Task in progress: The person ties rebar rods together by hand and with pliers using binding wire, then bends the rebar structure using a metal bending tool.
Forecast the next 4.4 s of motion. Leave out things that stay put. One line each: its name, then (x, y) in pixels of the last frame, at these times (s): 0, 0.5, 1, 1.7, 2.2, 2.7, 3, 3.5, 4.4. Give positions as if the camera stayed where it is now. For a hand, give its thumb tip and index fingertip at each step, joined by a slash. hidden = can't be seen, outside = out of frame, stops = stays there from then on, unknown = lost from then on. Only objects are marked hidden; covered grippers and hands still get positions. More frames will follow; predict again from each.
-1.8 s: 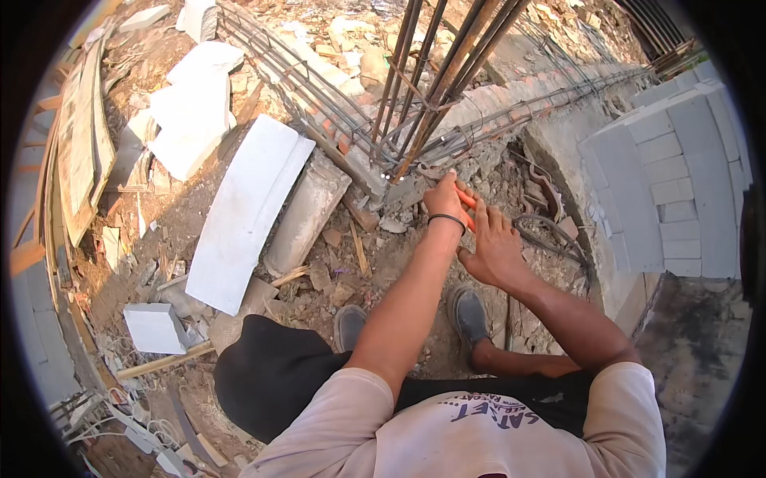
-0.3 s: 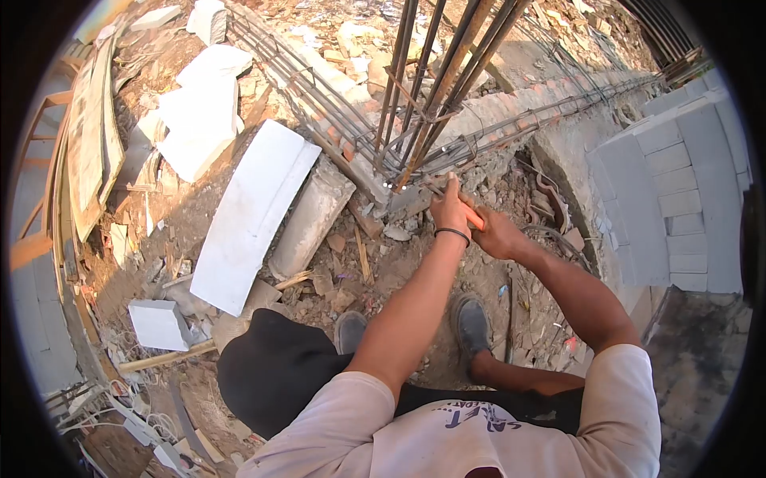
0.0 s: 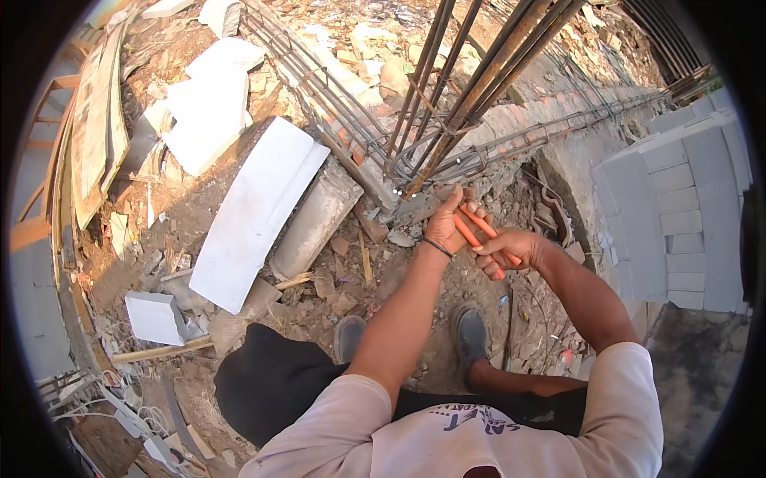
orange-handled pliers: (469, 223) (481, 215) (469, 230) (478, 233) (487, 223) (474, 247) (475, 223) (467, 205) (509, 275)
thin binding wire: hidden hidden hidden hidden hidden hidden hidden (441, 258) (481, 249)
left hand: (456, 185)/(467, 195) (465, 176)/(473, 185) (459, 188)/(467, 201) (465, 189)/(468, 205) (452, 202)/(473, 208) (450, 230)/(467, 231) (482, 244)/(491, 249) (433, 258)/(450, 264) (439, 225)/(457, 222)
right hand: (476, 249)/(479, 254) (509, 233)/(508, 216) (478, 270)/(476, 263) (477, 254)/(492, 245) (497, 246)/(500, 238) (487, 266)/(483, 257) (493, 246)/(489, 231) (495, 229)/(489, 202) (492, 260)/(485, 261)

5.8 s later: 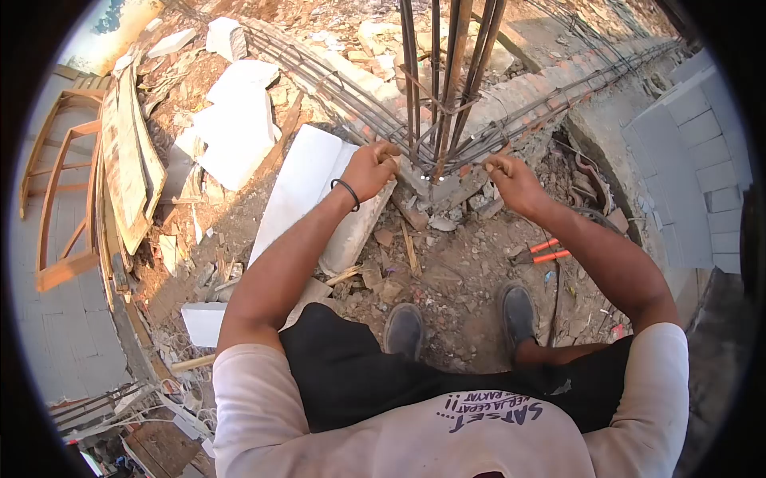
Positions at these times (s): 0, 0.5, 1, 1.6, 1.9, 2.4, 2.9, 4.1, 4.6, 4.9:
thin binding wire: (443, 161) (443, 188) (433, 172) (454, 166) (450, 166) (446, 164) (444, 173) (451, 161) (444, 163) (451, 161)
left hand: (397, 162)/(397, 154) (416, 167)/(410, 152) (410, 160)/(399, 149) (426, 167)/(428, 174) (425, 167)/(427, 172) (418, 166)/(422, 165) (422, 165)/(426, 169) stops
right hand: (488, 168)/(487, 172) (470, 215)/(469, 210) (450, 199)/(453, 185) (477, 191)/(478, 180) (471, 179)/(469, 169) (463, 170)/(466, 164) (459, 186)/(464, 179) (470, 165)/(470, 159) (462, 162)/(462, 157) (475, 153)/(474, 149)

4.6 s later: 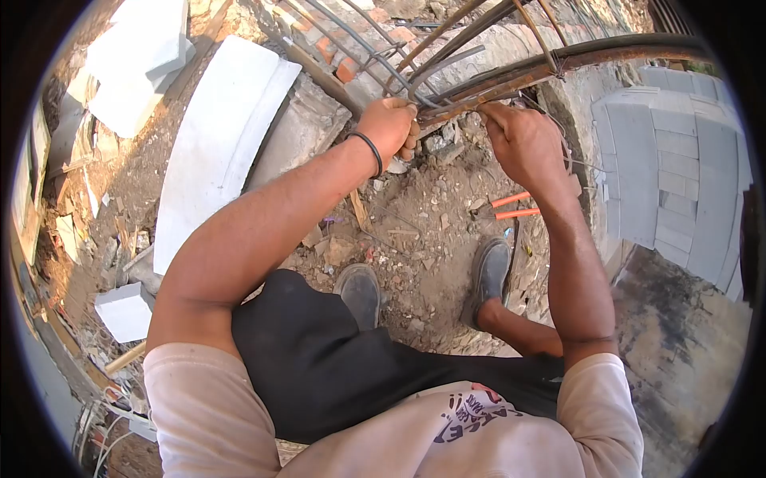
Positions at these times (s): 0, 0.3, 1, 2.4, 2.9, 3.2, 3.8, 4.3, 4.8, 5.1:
thin binding wire: (455, 110) (462, 108) (458, 105) (455, 122) (446, 128) (445, 118) (440, 117) (444, 108) (427, 113) (448, 111)
left hand: (417, 109)/(419, 116) (419, 110)/(419, 116) (427, 112)/(421, 122) (429, 123)/(411, 131) (436, 124)/(431, 137) (432, 123)/(427, 137) (422, 120)/(412, 115) (422, 117)/(409, 113) (386, 105)/(380, 118) (417, 104)/(402, 102)
right hand: (491, 119)/(487, 110) (501, 108)/(497, 102) (490, 113)/(481, 102) (481, 136)/(475, 120) (453, 157)/(452, 135) (455, 149)/(451, 130) (451, 132)/(445, 141) (460, 120)/(452, 127) (462, 128)/(460, 129) (474, 128)/(474, 129)

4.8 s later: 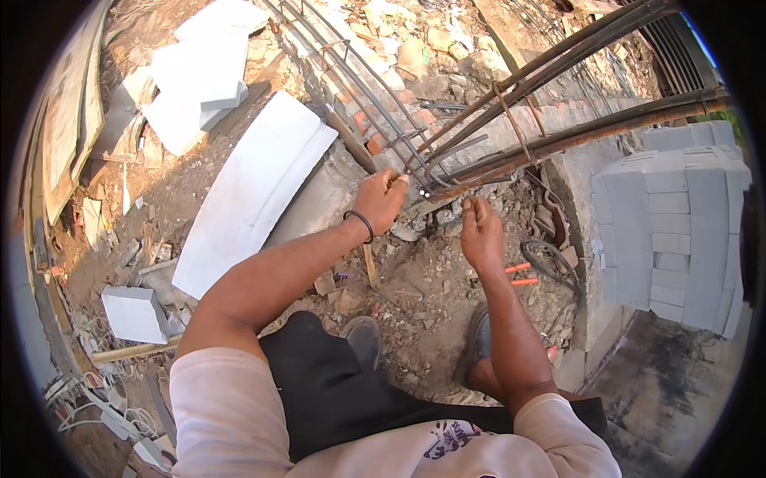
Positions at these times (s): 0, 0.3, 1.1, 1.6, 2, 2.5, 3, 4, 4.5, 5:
thin binding wire: (438, 190) (454, 189) (468, 197) (462, 199) (457, 187) (453, 188) (455, 186) (451, 196) (445, 203) (448, 210)
left hand: (406, 180)/(400, 191) (430, 182)/(419, 179) (403, 203)/(416, 187) (432, 186)/(431, 193) (423, 181)/(425, 181) (429, 184)/(431, 187) (434, 184)/(434, 189) (439, 197)/(426, 204) (443, 201)/(438, 213) (444, 199)/(440, 207)
right hand: (465, 203)/(463, 204) (474, 204)/(475, 205) (505, 221)/(505, 224) (489, 221)/(488, 220) (478, 202)/(479, 198) (478, 195)/(479, 190) (473, 196)/(475, 190) (462, 201)/(461, 197) (440, 228)/(443, 211) (448, 235)/(451, 221)

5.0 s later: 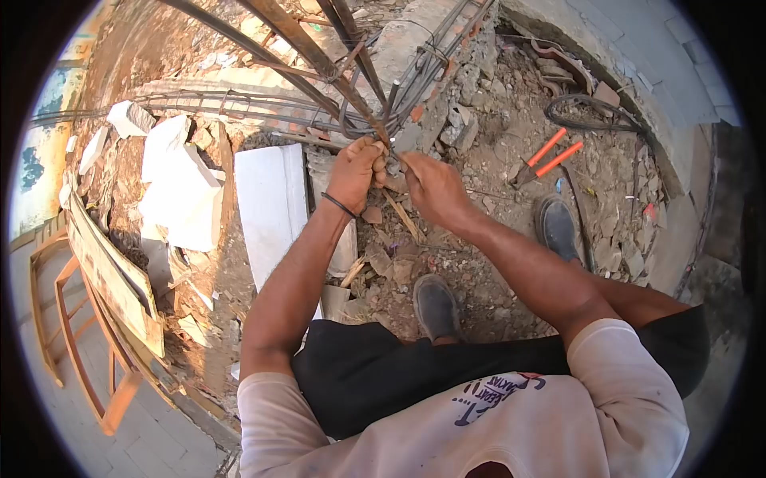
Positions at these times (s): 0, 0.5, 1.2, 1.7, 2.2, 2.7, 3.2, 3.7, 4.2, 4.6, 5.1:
orange-handled pliers: (545, 158) (545, 158) (545, 158) (545, 158) (563, 150) (457, 192) (448, 187) (444, 180) (450, 191) (455, 181) (453, 125)
thin binding wire: (393, 151) (394, 152) (402, 134) (445, 148) (443, 306) (446, 301) (442, 303) (442, 303) (481, 273) (529, 232) (608, 150)
left hand: (381, 144)/(384, 154) (386, 145)/(385, 159) (389, 143)/(392, 149) (391, 140)/(394, 148) (396, 148)/(394, 150) (386, 162)/(375, 142) (386, 162)/(374, 142) (392, 161)/(381, 146) (434, 151)/(445, 158) (414, 138)/(435, 149) (381, 113)/(399, 126)
right hand: (411, 173)/(405, 158) (411, 178)/(405, 165) (420, 142)/(423, 138) (494, 157)/(489, 147) (542, 170)/(538, 165) (438, 190)/(441, 187) (420, 181)/(427, 179) (421, 187)/(430, 173) (474, 193)/(458, 188) (466, 224)/(480, 225) (445, 169)/(475, 162)

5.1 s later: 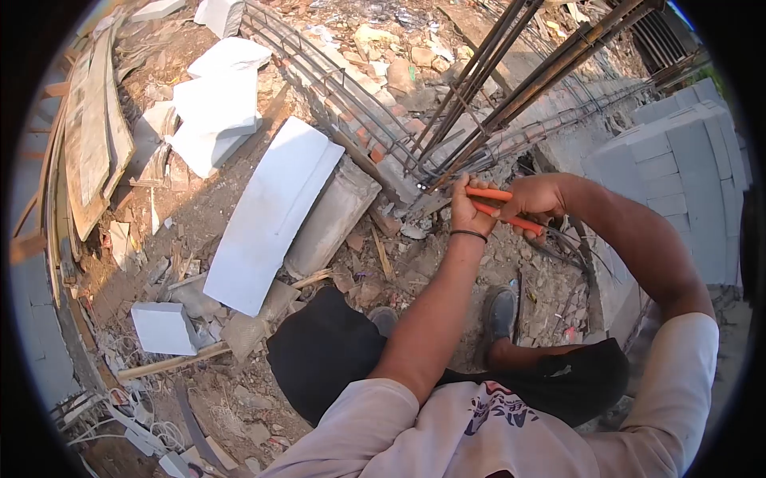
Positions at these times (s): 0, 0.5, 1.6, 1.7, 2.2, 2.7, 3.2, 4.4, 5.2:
orange-handled pliers: (488, 202) (478, 233) (473, 227) (475, 226) (486, 194) (471, 243) (467, 239) (474, 238) (482, 204)
thin binding wire: (580, 243) hidden hidden hidden (578, 216) hidden hidden hidden (579, 245)
left hand: (464, 169)/(471, 183) (472, 192)/(470, 200) (457, 188)/(472, 193) (459, 189)/(475, 192) (468, 166)/(471, 169) (471, 200)/(476, 210) (457, 198)/(471, 202) (466, 193)/(470, 208) (466, 181)/(476, 179)
right hand: (498, 217)/(509, 224) (490, 246)/(475, 260) (486, 241)/(482, 256) (485, 239)/(485, 254) (501, 204)/(513, 214) (480, 252)/(471, 257) (479, 249)/(472, 246) (478, 262)/(485, 254) (498, 223)/(513, 233)

